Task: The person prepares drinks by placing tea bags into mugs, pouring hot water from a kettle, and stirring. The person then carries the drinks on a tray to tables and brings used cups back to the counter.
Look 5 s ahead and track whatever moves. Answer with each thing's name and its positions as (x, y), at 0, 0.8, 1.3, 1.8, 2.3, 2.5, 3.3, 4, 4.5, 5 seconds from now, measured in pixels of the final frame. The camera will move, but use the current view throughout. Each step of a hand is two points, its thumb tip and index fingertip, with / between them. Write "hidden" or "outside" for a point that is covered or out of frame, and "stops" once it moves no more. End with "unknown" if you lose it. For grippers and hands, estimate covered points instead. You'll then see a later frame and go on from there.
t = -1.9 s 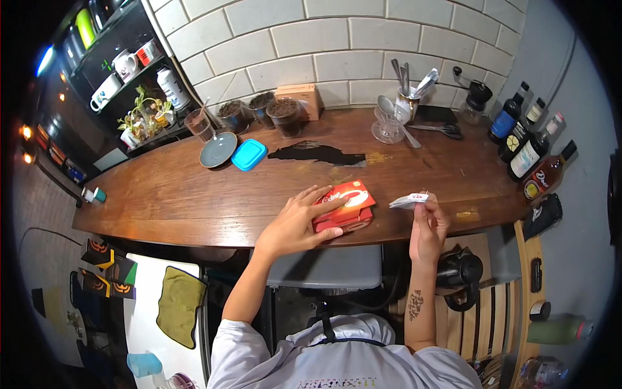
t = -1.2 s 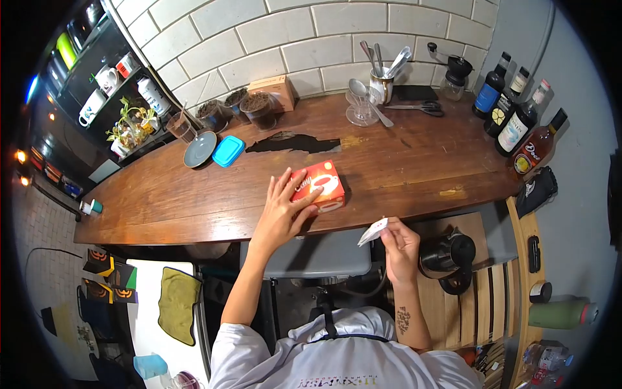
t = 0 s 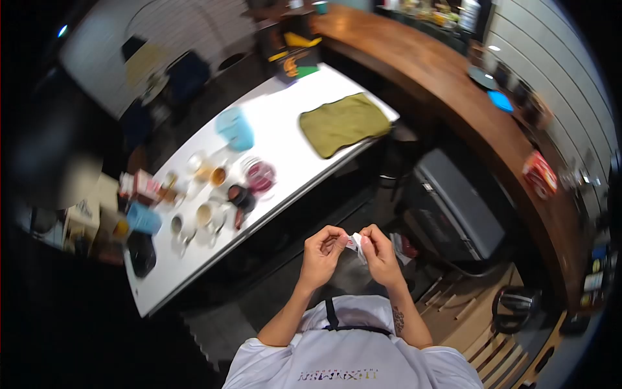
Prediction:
tea bag with string and tag: (358, 245) (237, 233) (221, 198) (222, 194) (229, 192) (232, 194) (240, 194) (193, 224) (163, 203) (174, 205)
left hand: (349, 237)/(349, 238) (217, 233)/(223, 232) (209, 202)/(210, 201) (212, 202)/(203, 204) (211, 202)/(211, 197) (211, 204)/(214, 196) (204, 228)/(202, 225) (160, 247)/(158, 244) (159, 208)/(162, 200) (167, 204)/(172, 200)
right hand: (363, 238)/(360, 243) (233, 233)/(233, 230) (221, 198)/(218, 196) (218, 198)/(217, 194) (230, 196)/(228, 190) (232, 192)/(231, 192) (239, 193)/(239, 191) (211, 227)/(207, 222) (199, 206)/(195, 200) (225, 224)/(225, 193)

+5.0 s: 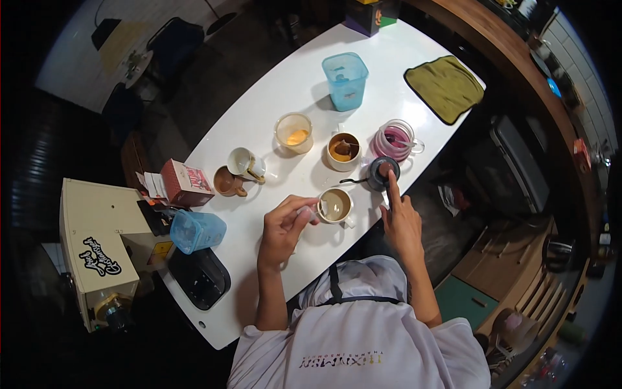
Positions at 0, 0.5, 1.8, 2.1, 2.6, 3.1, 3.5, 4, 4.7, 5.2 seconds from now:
left hand: (309, 210)/(315, 199) (324, 199)/(332, 188) (318, 207)/(326, 197) (318, 205)/(323, 195) (320, 205)/(327, 196) (317, 200)/(323, 190) (316, 203)/(321, 189) (318, 201)/(314, 194) (342, 225)/(311, 186) (351, 216)/(329, 186)
right hand: (385, 212)/(396, 174) (386, 199)/(393, 162) (389, 205)/(370, 172) (392, 206)/(375, 173) (392, 207)/(376, 171) (397, 201)/(401, 164) (390, 201)/(395, 165) (351, 203)/(350, 175) (339, 185)/(337, 196) (347, 187)/(344, 197)

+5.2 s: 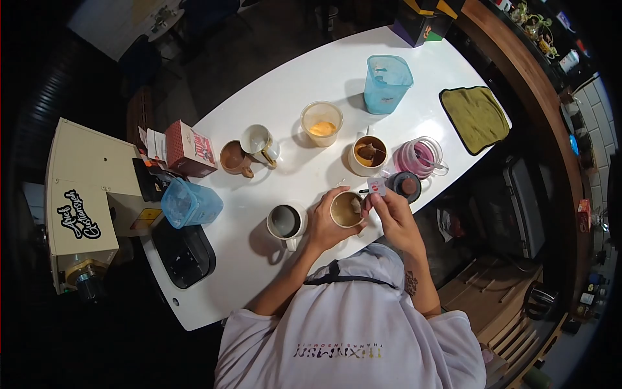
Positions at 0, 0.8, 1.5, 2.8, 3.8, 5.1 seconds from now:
white mug with grey interior: (285, 222) (285, 222) (285, 222) (285, 222) (291, 218) (308, 216)
left hand: (364, 225)/(348, 189) (366, 226)/(353, 189) (364, 224)/(349, 188) (366, 228)/(341, 179) (310, 230)/(285, 193) (328, 228)/(305, 196)
right hand: (374, 196)/(367, 205) (367, 193)/(360, 208) (370, 198)/(362, 209) (377, 199)/(380, 198) (375, 201)/(379, 198) (362, 197)/(362, 199)

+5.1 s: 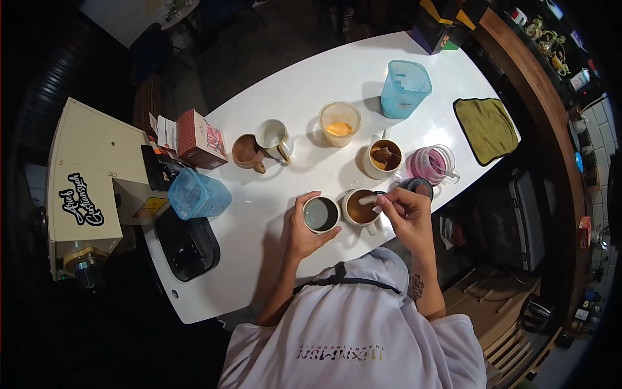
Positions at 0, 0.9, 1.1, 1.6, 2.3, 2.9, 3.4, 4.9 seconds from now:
tea bag with string and tag: (367, 200) (331, 215) (314, 217) stops
left hand: (340, 228)/(319, 195) (339, 234)/(312, 192) (327, 244)/(299, 196) (296, 229)/(302, 221) (301, 237)/(291, 210) (332, 230)/(311, 193) (322, 229)/(302, 196) (359, 232)/(354, 206)
right hand: (379, 200)/(378, 202) (342, 213)/(342, 215) (330, 226)/(330, 221) (313, 284)/(300, 262) (418, 228)/(435, 193) (403, 289)/(386, 267) outside (381, 251)/(388, 233)

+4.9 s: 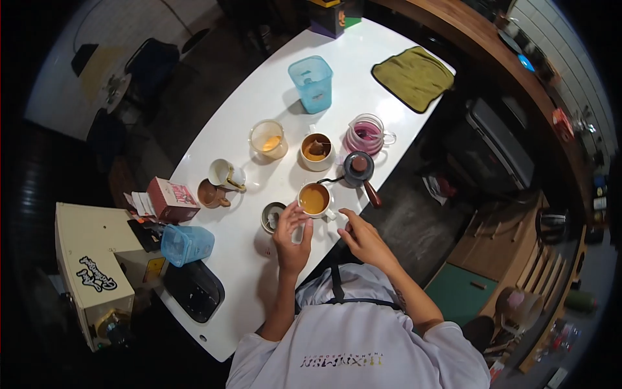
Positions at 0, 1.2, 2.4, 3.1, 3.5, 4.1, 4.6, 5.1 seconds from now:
white mug with cream interior: (314, 200) (439, 305) (466, 350) (376, 369) outside (204, 382) (167, 357) (139, 326)
round dark serving tray: (476, 336) (476, 336) (469, 351) (374, 382) outside outside (154, 363) (126, 330)
left hand: (311, 221)/(297, 202) (426, 282)/(419, 290) (461, 331)/(449, 325) (329, 371)/(327, 360) outside outside (159, 370)/(172, 373) (125, 333)/(134, 334)
right hand: (341, 230)/(342, 212) (433, 322)/(423, 327) (460, 360)/(453, 362) (423, 370)/(430, 361) (303, 386)/(299, 380) (197, 366)/(198, 355) (159, 346)/(162, 337) (141, 319)/(143, 310)

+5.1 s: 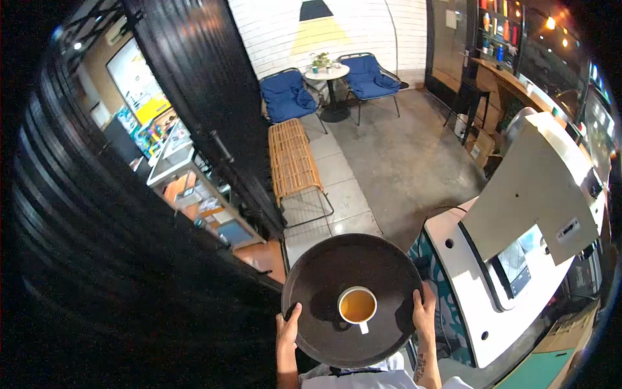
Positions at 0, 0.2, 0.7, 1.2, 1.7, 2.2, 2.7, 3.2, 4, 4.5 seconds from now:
white mug with cream interior: (357, 305) (353, 265) (349, 175) (361, 120) (369, 88) (359, 69) (353, 59) (342, 54) (314, 68) (314, 72)
round dark serving tray: (352, 301) (346, 234) (349, 122) (358, 76) (366, 55) (357, 43) (349, 37) (338, 35) (314, 60) (312, 63)
left hand: (300, 303)/(284, 311) (303, 256)/(284, 266) (312, 168)/(302, 180) (336, 113)/(326, 125) (348, 85)/(339, 95) (342, 67)/(335, 75) (335, 58)/(332, 67) (327, 56)/(328, 63) (303, 63)/(302, 70) (302, 67)/(303, 74)
right hand: (415, 292)/(423, 282) (411, 257)/(414, 251) (395, 168)/(395, 166) (394, 117)/(395, 119) (394, 84)/(395, 87) (380, 66)/(380, 68) (368, 53)/(368, 56) (355, 46)/(354, 50) (335, 69)/(338, 64) (327, 70)/(327, 67)

